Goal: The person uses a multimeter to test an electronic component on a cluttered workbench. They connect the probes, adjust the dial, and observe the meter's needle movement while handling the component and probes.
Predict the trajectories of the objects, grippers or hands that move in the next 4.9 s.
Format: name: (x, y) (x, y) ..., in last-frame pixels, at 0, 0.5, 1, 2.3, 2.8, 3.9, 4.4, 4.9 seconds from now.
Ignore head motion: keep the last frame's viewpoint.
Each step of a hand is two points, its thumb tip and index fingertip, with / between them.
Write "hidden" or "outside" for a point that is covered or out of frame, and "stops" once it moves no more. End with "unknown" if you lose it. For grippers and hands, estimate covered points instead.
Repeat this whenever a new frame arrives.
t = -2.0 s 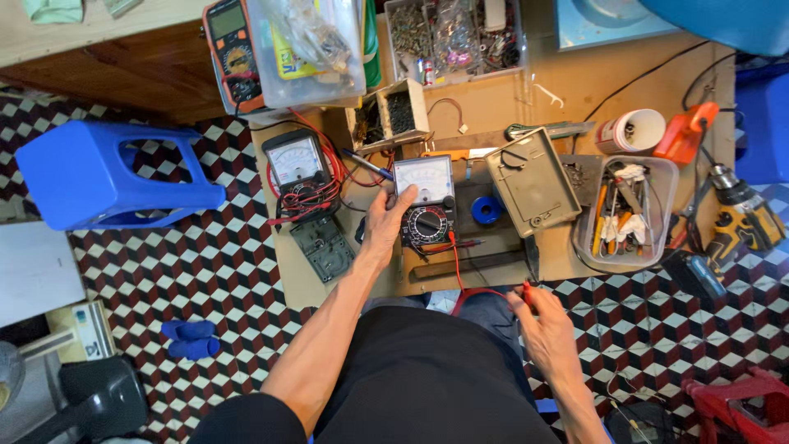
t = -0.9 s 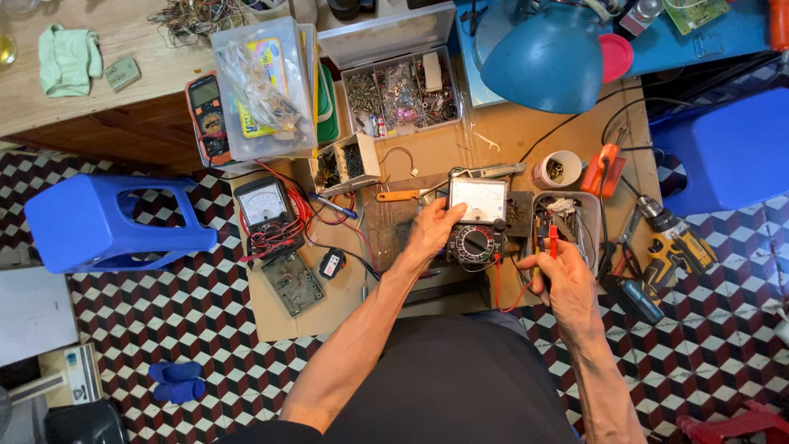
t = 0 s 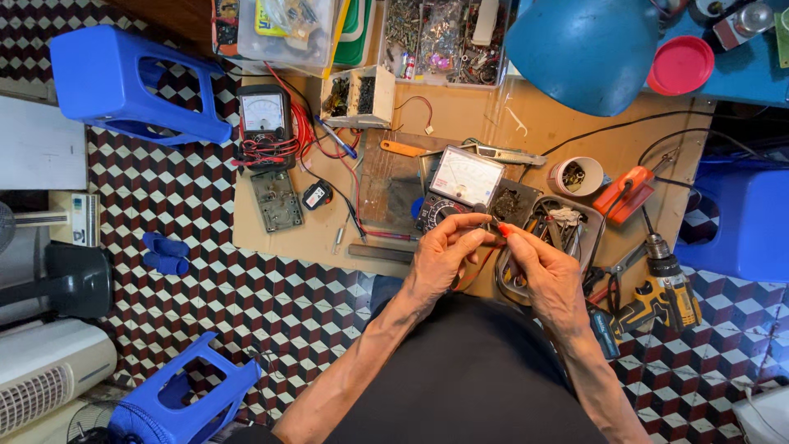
black analog multimeter with white scale: (459, 194) (459, 194) (459, 194) (487, 170) (483, 172) (485, 175) (486, 173) (494, 176)
red and black test probes: (505, 231) (492, 247) (477, 266) (477, 251) (470, 251) (469, 253) (469, 254) (480, 256)
left hand: (479, 235)/(487, 220) (480, 242)/(486, 241) (455, 234)/(462, 235) (468, 212)/(471, 218) (463, 214)/(465, 221) (458, 216)/(462, 220) (459, 216)/(463, 220) (468, 218)/(472, 222)
right hand: (515, 240)/(503, 228) (498, 259)/(492, 243) (563, 237)/(552, 225) (495, 203)/(509, 198) (498, 210)/(515, 202) (497, 205)/(513, 200) (501, 205)/(511, 196) (506, 208)/(522, 201)

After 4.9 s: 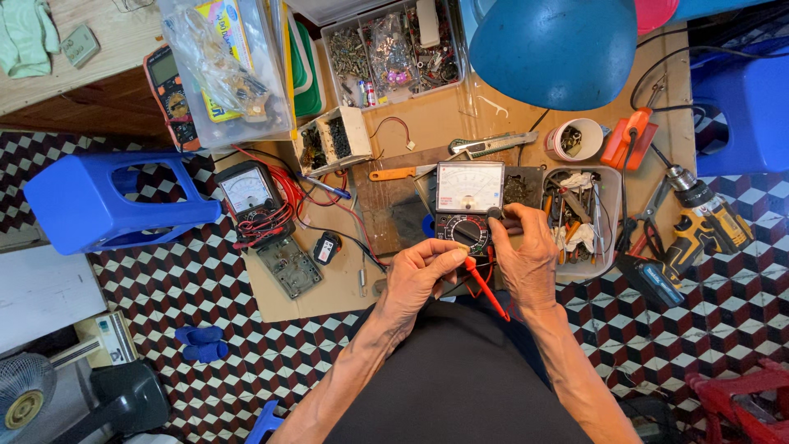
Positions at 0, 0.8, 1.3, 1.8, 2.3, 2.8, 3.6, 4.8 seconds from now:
black analog multimeter with white scale: (469, 206) (467, 205) (466, 205) (466, 204) (470, 203) (477, 201) (472, 195) (398, 202)
red and black test probes: (485, 286) (483, 284) (482, 285) (481, 285) (484, 284) (477, 290) (422, 339) (390, 304)
left hand: (459, 252)/(464, 252) (457, 251)/(463, 250) (455, 252)/(461, 251) (454, 252)/(459, 252) (458, 251)/(462, 252) (453, 257)/(457, 257) (393, 310)/(403, 305) (365, 288)/(373, 286)
right hand: (494, 223)/(506, 211) (492, 221)/(499, 207) (491, 222)/(497, 206) (490, 221)/(500, 208) (491, 218)/(503, 210) (459, 230)/(525, 174) (433, 223)/(498, 168) (396, 264)/(391, 263)

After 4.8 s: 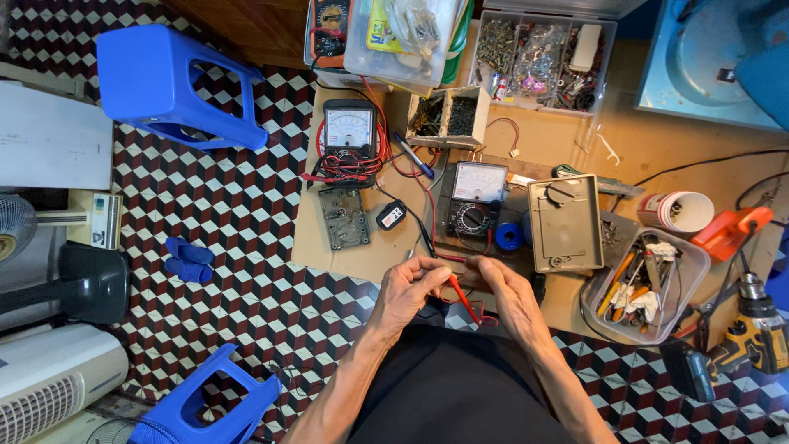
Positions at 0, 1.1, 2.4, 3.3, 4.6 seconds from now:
red and black test probes: (462, 297) (460, 283) (443, 285) (439, 283) (443, 273)
left hand: (446, 272)/(448, 273) (453, 274)/(457, 274) (440, 273)/(446, 274) (436, 269)/(442, 271) (435, 241)/(437, 248)
right hand: (483, 261)/(468, 259) (461, 294)/(458, 273) (446, 294)/(446, 276) (443, 290)/(443, 273) (491, 202)/(502, 201)

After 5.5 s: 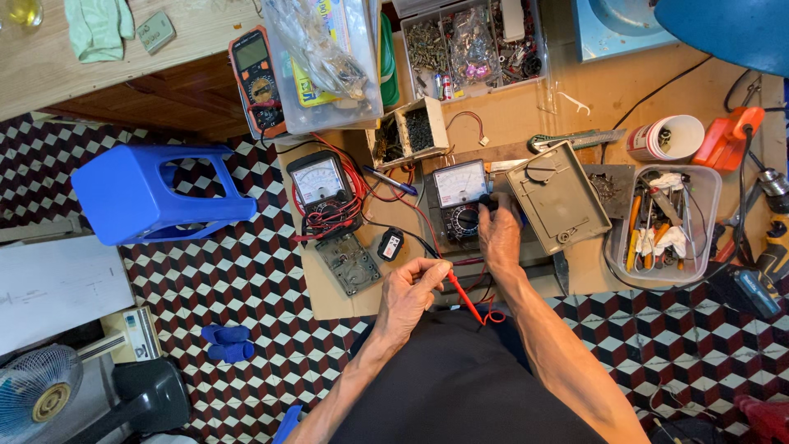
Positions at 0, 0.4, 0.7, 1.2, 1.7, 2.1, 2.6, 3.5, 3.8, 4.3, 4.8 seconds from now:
red and black test probes: (464, 295) (460, 296) (459, 296) (462, 291) (462, 307) (461, 306) (461, 306) stops
right hand: (477, 203)/(483, 210) (480, 204)/(487, 198) (482, 207)/(491, 197) (486, 261)/(478, 260) (478, 215)/(495, 205) (478, 211)/(489, 208) (479, 211)/(485, 207) (478, 210)/(486, 209) (478, 210)/(487, 209) (478, 213)/(496, 201) (477, 216)/(488, 207)

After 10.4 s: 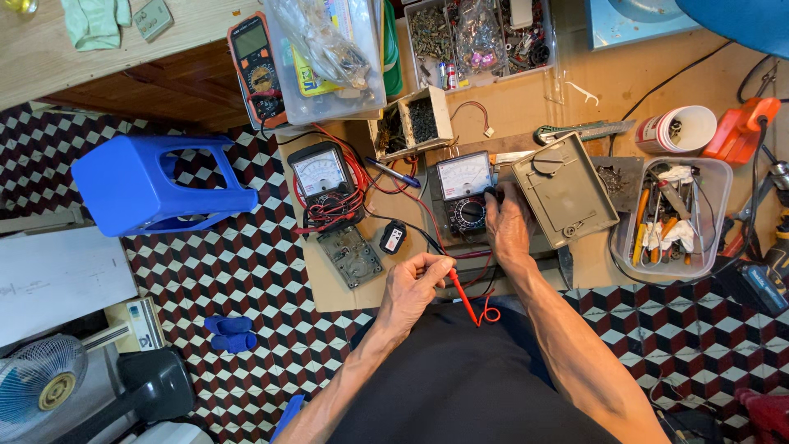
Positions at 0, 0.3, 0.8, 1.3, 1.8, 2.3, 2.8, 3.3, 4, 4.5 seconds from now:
red and black test probes: (464, 296) (464, 296) (465, 294) (469, 303) (460, 308) (452, 309) (451, 303) (450, 304) (464, 308) (478, 312)
left hand: (449, 262)/(452, 270) (448, 261)/(453, 269) (449, 259)/(452, 267) (454, 270)/(457, 275) (441, 275)/(448, 280) (428, 277)/(438, 280) (432, 270)/(437, 275) (434, 272)/(439, 278) (450, 275)/(452, 282) (459, 279)/(467, 281)
right hand: (487, 195)/(495, 190) (487, 195)/(494, 190) (497, 207)/(505, 199) (508, 257)/(508, 253) (505, 263)/(507, 261) (474, 226)/(465, 239) (470, 210)/(460, 216) (466, 210)/(458, 221) (508, 262)/(500, 276) (512, 279)/(489, 282)

